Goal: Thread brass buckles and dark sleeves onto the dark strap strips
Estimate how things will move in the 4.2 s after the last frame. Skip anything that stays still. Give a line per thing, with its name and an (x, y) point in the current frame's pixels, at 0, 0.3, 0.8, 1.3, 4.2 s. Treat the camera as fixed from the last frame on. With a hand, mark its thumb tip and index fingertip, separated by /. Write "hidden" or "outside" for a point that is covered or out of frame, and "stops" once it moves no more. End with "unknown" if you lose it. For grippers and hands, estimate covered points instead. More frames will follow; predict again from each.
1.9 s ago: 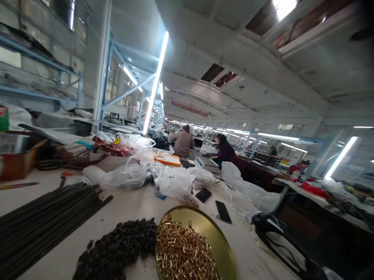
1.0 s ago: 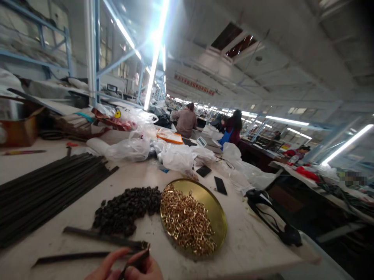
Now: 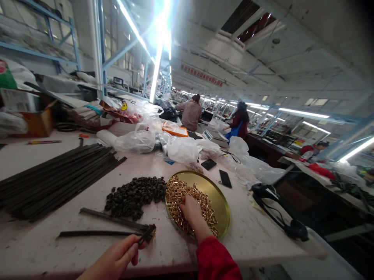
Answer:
dark strap strip: (145, 236) (146, 238) (137, 217) (130, 213) (143, 229)
brass buckle: hidden hidden (144, 223) (138, 216) (140, 235)
left hand: (141, 242)/(137, 260) (141, 241)/(138, 257) (147, 223)/(141, 228) (141, 216)/(137, 223) (138, 244)/(135, 252)
right hand: (184, 205)/(183, 203) (183, 203)/(182, 204) (145, 227)/(148, 227) (140, 220)/(141, 221) (140, 236)/(138, 236)

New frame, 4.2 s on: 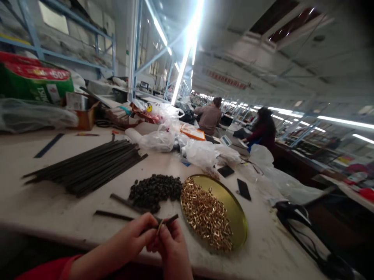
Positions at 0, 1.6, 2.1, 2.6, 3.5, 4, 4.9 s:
dark strap strip: (164, 223) hidden hidden (154, 232) hidden hidden (150, 224)
brass buckle: (160, 227) hidden hidden (157, 230) hidden hidden (147, 229)

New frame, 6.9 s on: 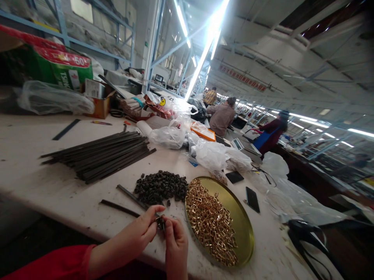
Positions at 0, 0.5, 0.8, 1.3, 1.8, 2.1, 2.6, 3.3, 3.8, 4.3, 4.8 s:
dark strap strip: (158, 217) (159, 225) (160, 229) (161, 236) (162, 237) (160, 244) (156, 248) (155, 250) (157, 256) (155, 249) (155, 255)
brass buckle: (160, 219) (161, 227) (162, 232) (163, 240) (160, 240) (162, 246) (158, 249) (160, 254) (168, 252) hidden hidden
small dark sleeve: hidden hidden hidden hidden (154, 241) (154, 245) (151, 250) (153, 254) (154, 257) (152, 254) hidden

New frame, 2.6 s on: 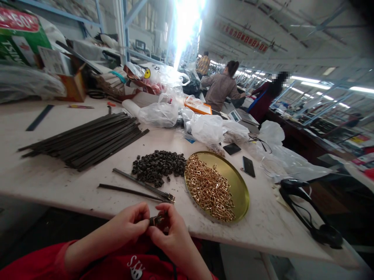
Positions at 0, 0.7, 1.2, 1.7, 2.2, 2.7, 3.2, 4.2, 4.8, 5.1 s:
dark strap strip: (152, 222) (152, 224) (153, 228) (152, 223) (153, 228) (138, 199) (128, 195) (123, 192) stops
brass buckle: (159, 220) (161, 224) (168, 221) hidden hidden hidden hidden hidden hidden hidden
dark strap strip: hidden hidden hidden hidden hidden hidden hidden (128, 210) (150, 208) (132, 229)
small dark sleeve: hidden hidden hidden hidden hidden hidden hidden (172, 173) (174, 193) (172, 194)
left hand: (149, 224)/(146, 223) (152, 228)/(148, 229) (154, 229)/(151, 229) (155, 225)/(153, 226) (155, 230)/(154, 238) (150, 181)/(148, 184) (112, 140)/(116, 140) (148, 197)/(153, 198) (152, 212)/(159, 212) (148, 221)/(158, 221)
right hand: (155, 226)/(157, 210) (156, 230)/(155, 227) (161, 221)/(161, 222) (158, 220)/(161, 224) (159, 228)/(153, 228) (162, 197)/(162, 193) (164, 197)/(167, 189) (173, 177)/(170, 174) (175, 191)/(176, 188) (174, 193)/(174, 190)

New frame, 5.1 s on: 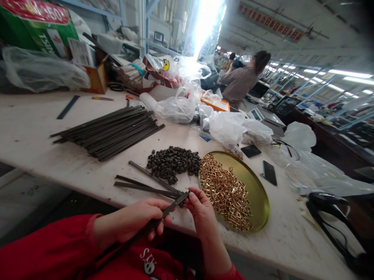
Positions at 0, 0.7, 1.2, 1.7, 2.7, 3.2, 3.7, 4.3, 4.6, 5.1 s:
dark strap strip: (149, 226) (173, 201) (173, 207) (172, 214) (180, 189) (177, 185) (172, 187) (170, 187) (171, 188) (174, 190)
small dark sleeve: (188, 194) (184, 198) (180, 204) (178, 212) hidden hidden hidden hidden hidden hidden
brass buckle: hidden hidden hidden hidden hidden (205, 176) (181, 197) (179, 192) (178, 193) (181, 195)
left hand: (165, 220)/(174, 221) (169, 205)/(172, 217) (170, 211)/(172, 223) (171, 218)/(168, 235) (177, 192)/(174, 199) (183, 192)/(175, 197) (183, 195)/(176, 198) (175, 195)/(170, 198) (175, 196)/(171, 196) (178, 196)/(172, 199)
right hand: (190, 193)/(190, 189) (186, 199)/(185, 192) (182, 207)/(181, 200) (179, 212)/(179, 208) (206, 180)/(204, 181) (209, 179)/(205, 180) (189, 196)/(186, 186) (177, 194)/(177, 190) (178, 197)/(177, 196) (178, 200)/(180, 200)

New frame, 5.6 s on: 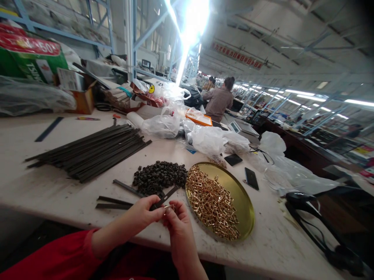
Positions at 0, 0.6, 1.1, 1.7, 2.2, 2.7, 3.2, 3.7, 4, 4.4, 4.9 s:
dark strap strip: (160, 203) (159, 206) (162, 210) (160, 214) (159, 221) (153, 223) (156, 234) (155, 233) (157, 230) (154, 227) (156, 240)
brass buckle: (167, 211) (164, 212) (173, 204) (165, 214) (157, 227) (155, 230) (156, 237) (157, 234) (156, 231) (157, 225) (158, 229)
left hand: (166, 210)/(161, 213) (164, 215)/(160, 218) (156, 212)/(155, 220) (154, 220)/(156, 224) (161, 229)/(155, 233) (157, 226)/(152, 234) (157, 234)/(154, 243) (156, 234)/(155, 243) (154, 233)/(154, 241) (157, 229)/(156, 236) (152, 232)/(158, 224)
right hand: (167, 209)/(168, 207) (165, 214)/(164, 216) (175, 207)/(175, 201) (166, 214)/(166, 210) (161, 222)/(160, 218) (158, 229)/(152, 228) (157, 241)/(159, 242) (160, 234)/(162, 234) (161, 232)/(162, 233) (161, 235)/(158, 231) (163, 233)/(161, 230)

